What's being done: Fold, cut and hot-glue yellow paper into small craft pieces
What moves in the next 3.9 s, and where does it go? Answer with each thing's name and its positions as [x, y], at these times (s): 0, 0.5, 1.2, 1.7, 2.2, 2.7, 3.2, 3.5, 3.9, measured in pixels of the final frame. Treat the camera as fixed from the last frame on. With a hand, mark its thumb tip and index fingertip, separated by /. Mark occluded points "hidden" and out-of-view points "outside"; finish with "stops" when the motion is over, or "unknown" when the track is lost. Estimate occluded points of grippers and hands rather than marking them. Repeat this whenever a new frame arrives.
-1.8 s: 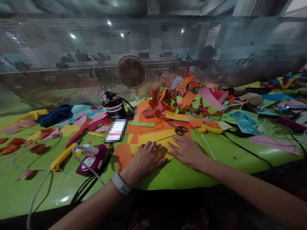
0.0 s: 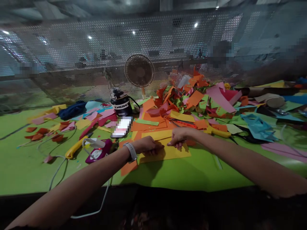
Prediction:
left hand: [167, 148]/[154, 153] [156, 146]/[155, 140] [159, 161]/[156, 142] [155, 144]/[154, 146] [151, 147]/[157, 145] [160, 156]/[161, 150] [159, 156]/[161, 149] [159, 157]/[162, 151] [161, 160]/[160, 151]
right hand: [166, 148]/[175, 147] [170, 148]/[178, 147] [162, 151]/[160, 144] [160, 146]/[163, 147] [161, 144]/[161, 141] stops

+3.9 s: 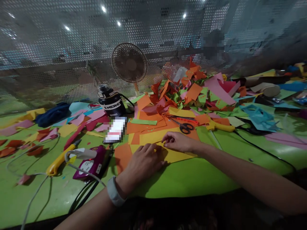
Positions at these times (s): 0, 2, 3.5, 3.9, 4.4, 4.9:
small folded yellow paper: [160, 147] [160, 150] [162, 145] [163, 146] [164, 148] [166, 148]
left hand: [164, 163]/[162, 154] [165, 152]/[152, 162] [170, 161]/[165, 149] [169, 170]/[167, 149] [173, 177]/[169, 148] [172, 172]/[171, 146]

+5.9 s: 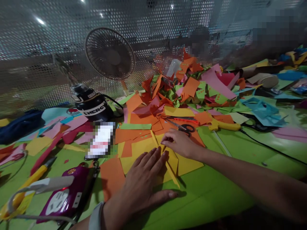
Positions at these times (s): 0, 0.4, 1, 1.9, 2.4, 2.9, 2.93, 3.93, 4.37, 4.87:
small folded yellow paper: [167, 160] [166, 159] [167, 159] [167, 157] [166, 156] [166, 154] [166, 154] [164, 155] [163, 156] [160, 158]
left hand: [174, 198]/[168, 154] [176, 193]/[169, 152] [178, 188]/[168, 155] [179, 186]/[167, 157] [178, 184]/[167, 156] [178, 182]/[166, 157] [178, 182]/[165, 157] [171, 185]/[167, 159] [163, 180]/[160, 152] [174, 195]/[164, 158]
right hand: [163, 142]/[162, 144] [164, 143]/[164, 144] [164, 142]/[168, 144] [165, 140]/[165, 138] [166, 141]/[163, 140] [170, 145]/[164, 141] [170, 145]/[164, 141] [161, 140]/[161, 136] [167, 151]/[173, 149] [165, 155]/[168, 146]

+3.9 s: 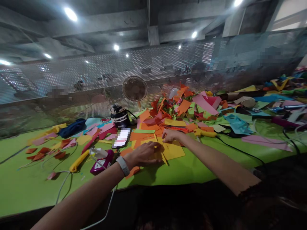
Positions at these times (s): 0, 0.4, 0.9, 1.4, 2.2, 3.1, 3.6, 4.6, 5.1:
left hand: [162, 162]/[162, 150] [158, 162]/[159, 147] [163, 167]/[160, 149] [163, 169]/[160, 149] [159, 167]/[159, 148] [158, 167]/[160, 149] [160, 161]/[160, 147] stops
right hand: [160, 140]/[161, 138] [163, 146]/[167, 144] [162, 149]/[164, 144] [161, 147]/[164, 145] [161, 147]/[162, 148] [164, 149]/[161, 150] [166, 152]/[161, 150] [162, 147]/[163, 147] [164, 147]/[163, 148]

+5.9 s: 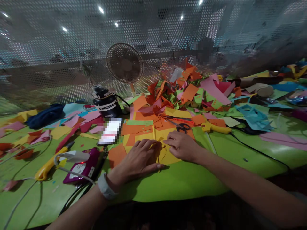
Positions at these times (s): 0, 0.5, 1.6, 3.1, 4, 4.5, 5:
small folded yellow paper: [159, 148] [158, 148] [158, 147] [158, 149] [157, 147] [152, 134] [158, 132]
left hand: [163, 169]/[162, 147] [163, 168]/[163, 147] [164, 166]/[163, 151] [159, 146]/[152, 145] [157, 148]/[154, 145] [146, 122]/[144, 129] [158, 141]/[157, 141]
right hand: [170, 146]/[163, 144] [168, 150]/[163, 145] [164, 144]/[170, 150] [166, 147]/[168, 150] [164, 146]/[167, 149] [161, 137]/[162, 136] [159, 133]/[158, 130]

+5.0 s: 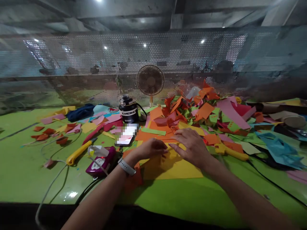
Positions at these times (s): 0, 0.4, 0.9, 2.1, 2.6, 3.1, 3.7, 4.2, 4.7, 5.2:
small folded yellow paper: [170, 144] [174, 123] [158, 138] [159, 135] [160, 135] [163, 132] [166, 131] [169, 134] stops
left hand: [170, 153]/[168, 153] [152, 124]/[153, 130] [164, 135]/[166, 138] [168, 141]/[168, 141] [169, 141]/[168, 141] [168, 142]/[166, 137] [173, 150]/[172, 143] [169, 142]/[173, 147] [172, 147]/[173, 147] [176, 152]/[175, 149]
right hand: [171, 145]/[171, 142] [179, 137]/[181, 138] [168, 148]/[168, 145] [171, 142]/[173, 148] [171, 141]/[173, 145] [170, 144]/[170, 145] [171, 143]/[172, 144] [170, 145]/[171, 143] [172, 142]/[172, 144] [172, 141]/[171, 146]

